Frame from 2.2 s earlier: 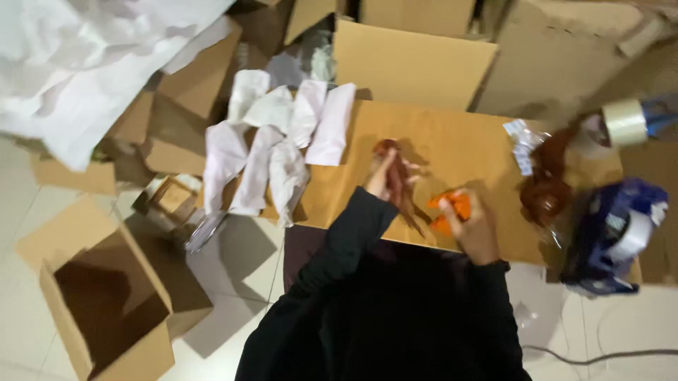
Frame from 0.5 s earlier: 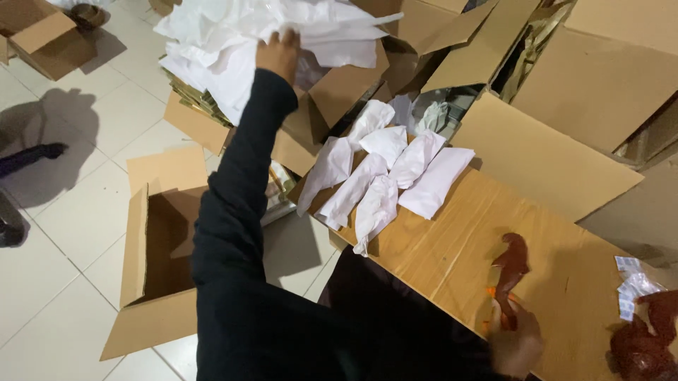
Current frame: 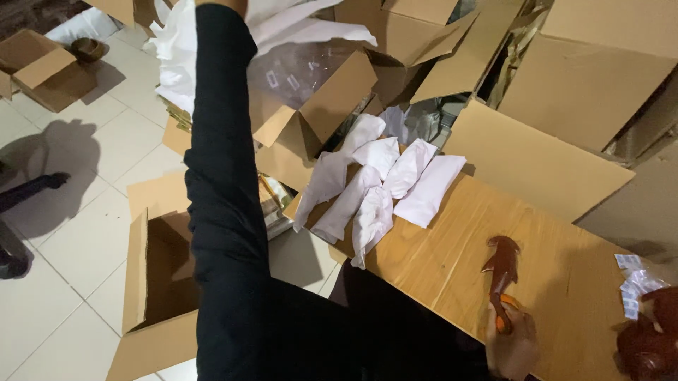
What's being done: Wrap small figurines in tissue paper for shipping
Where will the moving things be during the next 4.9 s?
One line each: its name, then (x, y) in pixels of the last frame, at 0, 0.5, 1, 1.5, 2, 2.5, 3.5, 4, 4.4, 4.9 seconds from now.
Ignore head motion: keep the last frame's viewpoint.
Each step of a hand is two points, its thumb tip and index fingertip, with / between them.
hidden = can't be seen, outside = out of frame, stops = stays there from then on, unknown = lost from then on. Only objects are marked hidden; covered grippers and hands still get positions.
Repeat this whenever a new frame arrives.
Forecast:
brown wooden hammerhead shark figurine: (501, 271) (502, 265) (605, 308) (643, 326) (577, 279) (540, 261) (581, 285) (600, 286) outside outside
orange cloth: (504, 312) (502, 308) (572, 357) (610, 380) (548, 304) (508, 283) outside outside stops
white tissue paper sheet: (279, 44) (263, 34) (512, 173) (594, 261) (551, 288) (567, 285) (655, 330) (567, 306) (564, 307) (555, 309)
right hand: (495, 303)/(496, 314) (491, 302)/(500, 298) (579, 344)/(572, 347) (601, 358)/(613, 365) (546, 286)/(550, 294) (495, 276)/(506, 280) (666, 373)/outside (510, 311)/(510, 303) (564, 353)/(570, 346) outside

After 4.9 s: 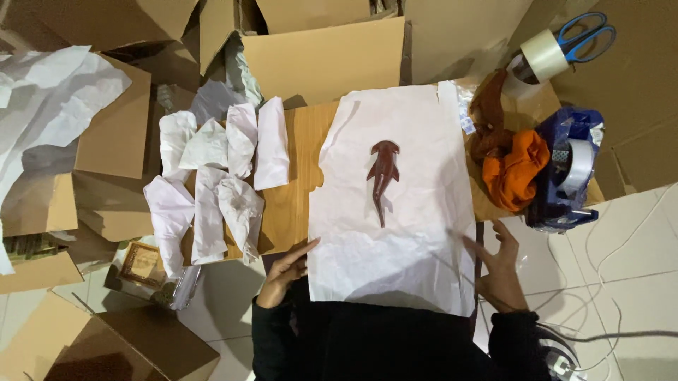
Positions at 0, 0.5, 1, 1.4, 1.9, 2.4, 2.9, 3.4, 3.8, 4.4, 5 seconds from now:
white tissue paper sheet: (391, 199) (390, 181) (386, 164) (389, 166) (395, 163) (384, 165) (377, 171) (374, 168) (370, 182) stops
left hand: (299, 276)/(314, 245) (312, 230)/(315, 232) (303, 179)/(304, 187) (316, 178)/(307, 168) (381, 206)/(374, 167) (391, 241)/(360, 187) (390, 237)/(375, 202) (387, 244)/(372, 199) (389, 243)/(373, 193) (391, 240)/(369, 185) (374, 234)/(351, 170)
right hand: (467, 263)/(470, 233) (460, 220)/(459, 228) (451, 183)/(470, 176) (373, 209)/(371, 178) (379, 210)/(377, 184) (381, 232)/(369, 200) (373, 119)/(371, 93) (361, 109)/(366, 107) (360, 151)/(355, 143) (373, 157)/(367, 154) (358, 195)/(358, 161)

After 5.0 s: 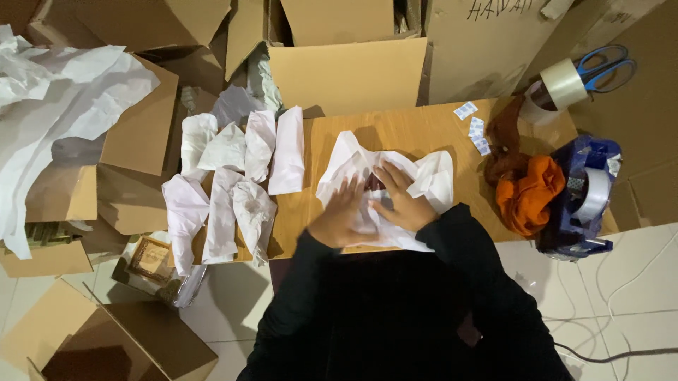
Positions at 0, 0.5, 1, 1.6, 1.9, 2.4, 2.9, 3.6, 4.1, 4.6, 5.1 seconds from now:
left hand: (385, 242)/(366, 177) (339, 141)/(339, 137) (369, 171)/(365, 142) (385, 201)/(374, 179) (386, 200)/(380, 172) (387, 208)/(384, 171) (392, 203)/(392, 170) (377, 191)/(393, 172) (374, 193)/(391, 171) (382, 193)/(391, 172) (383, 191)/(385, 174)
right hand: (372, 203)/(374, 169) (371, 205)/(377, 170) (373, 205)/(379, 168) (386, 208)/(387, 168) (392, 204)/(390, 169) (398, 210)/(402, 178) (392, 214)/(397, 201) (385, 206)/(382, 196) (384, 204)/(383, 199) (393, 192)/(392, 190) (393, 191)/(385, 173)

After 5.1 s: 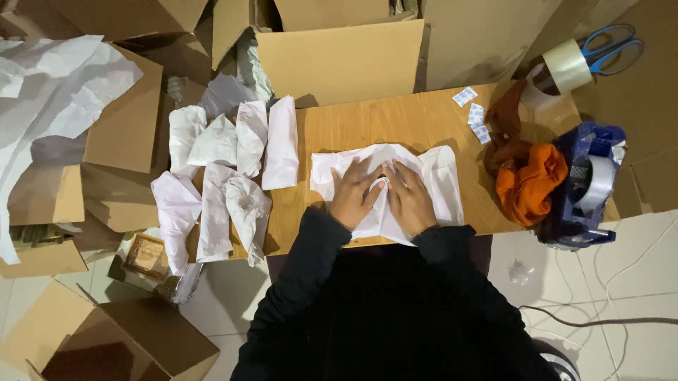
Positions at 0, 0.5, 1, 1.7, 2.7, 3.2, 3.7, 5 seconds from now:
brown wooden hammerhead shark figurine: (382, 177) hidden hidden hidden (372, 191) (374, 201) (378, 202) (374, 207)
left hand: (381, 185)/(383, 167) (382, 183)/(387, 163) (381, 183)/(388, 165) (381, 184)/(387, 166) (363, 195)/(369, 183) (370, 204)/(364, 188) (344, 216)/(367, 211) (367, 262)/(379, 226)
right hand: (391, 185)/(383, 167) (392, 188)/(392, 173) (390, 207)/(394, 182) (394, 197)/(401, 168) (425, 225)/(396, 212) (410, 241)/(399, 236) (415, 214)/(413, 209) (390, 272)/(394, 237)

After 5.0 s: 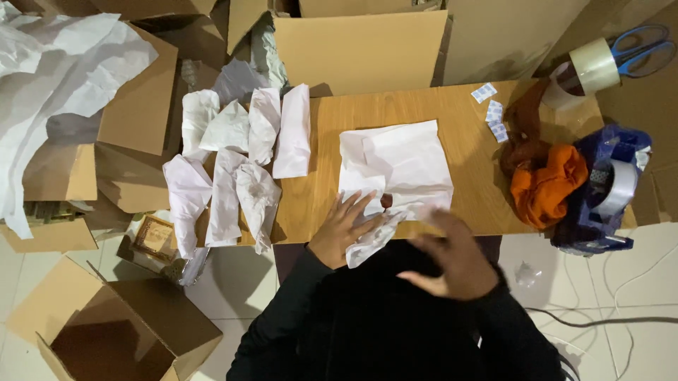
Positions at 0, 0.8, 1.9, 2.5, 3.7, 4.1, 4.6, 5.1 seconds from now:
brown wooden hammerhead shark figurine: (387, 200) (396, 211) hidden hidden hidden hidden hidden hidden
white tissue paper sheet: (393, 186) (403, 210) (410, 186) (408, 184) (398, 185) (398, 186) (407, 181) (408, 181)
left hand: (375, 255)/(389, 220) (362, 229)/(383, 225) (377, 208)/(372, 216) (361, 193)/(365, 192) (394, 219)/(369, 210) (396, 216)/(374, 206) (394, 212)/(378, 205) (382, 196)/(375, 198)
right hand: (399, 266)/(405, 231) (404, 302)/(404, 289) (444, 222)/(451, 216) (453, 199)/(461, 193) (371, 168)/(362, 168) (367, 160)/(355, 163) (443, 196)/(441, 150) (450, 187)/(459, 168)

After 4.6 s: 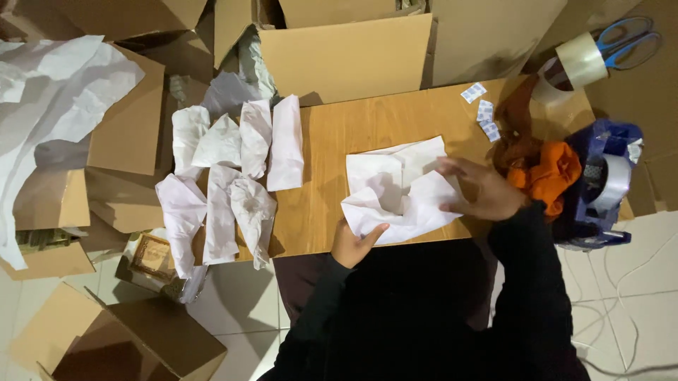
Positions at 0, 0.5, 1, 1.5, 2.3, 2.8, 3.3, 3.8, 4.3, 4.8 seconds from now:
white tissue paper sheet: (400, 192) (402, 191) (406, 190) (405, 191) (407, 189) (407, 187) (406, 189) (413, 199) (413, 201) (406, 222)
left hand: (389, 223)/(373, 217) (377, 207)/(370, 209) (372, 203)/(346, 184) (367, 215)/(345, 198) (354, 225)/(351, 226) (394, 242)/(389, 210) (391, 240)/(394, 209) (391, 239)/(395, 215) (385, 248)/(393, 214) (355, 229)/(374, 207)
right hand: (438, 204)/(433, 159) (444, 193)/(452, 174) (394, 229)/(392, 207) (391, 228)/(394, 209) (391, 224)/(395, 209) (395, 227)/(402, 208) (440, 224)/(434, 199) (445, 234)/(440, 217) (435, 240)/(436, 221) (439, 233)/(456, 211)

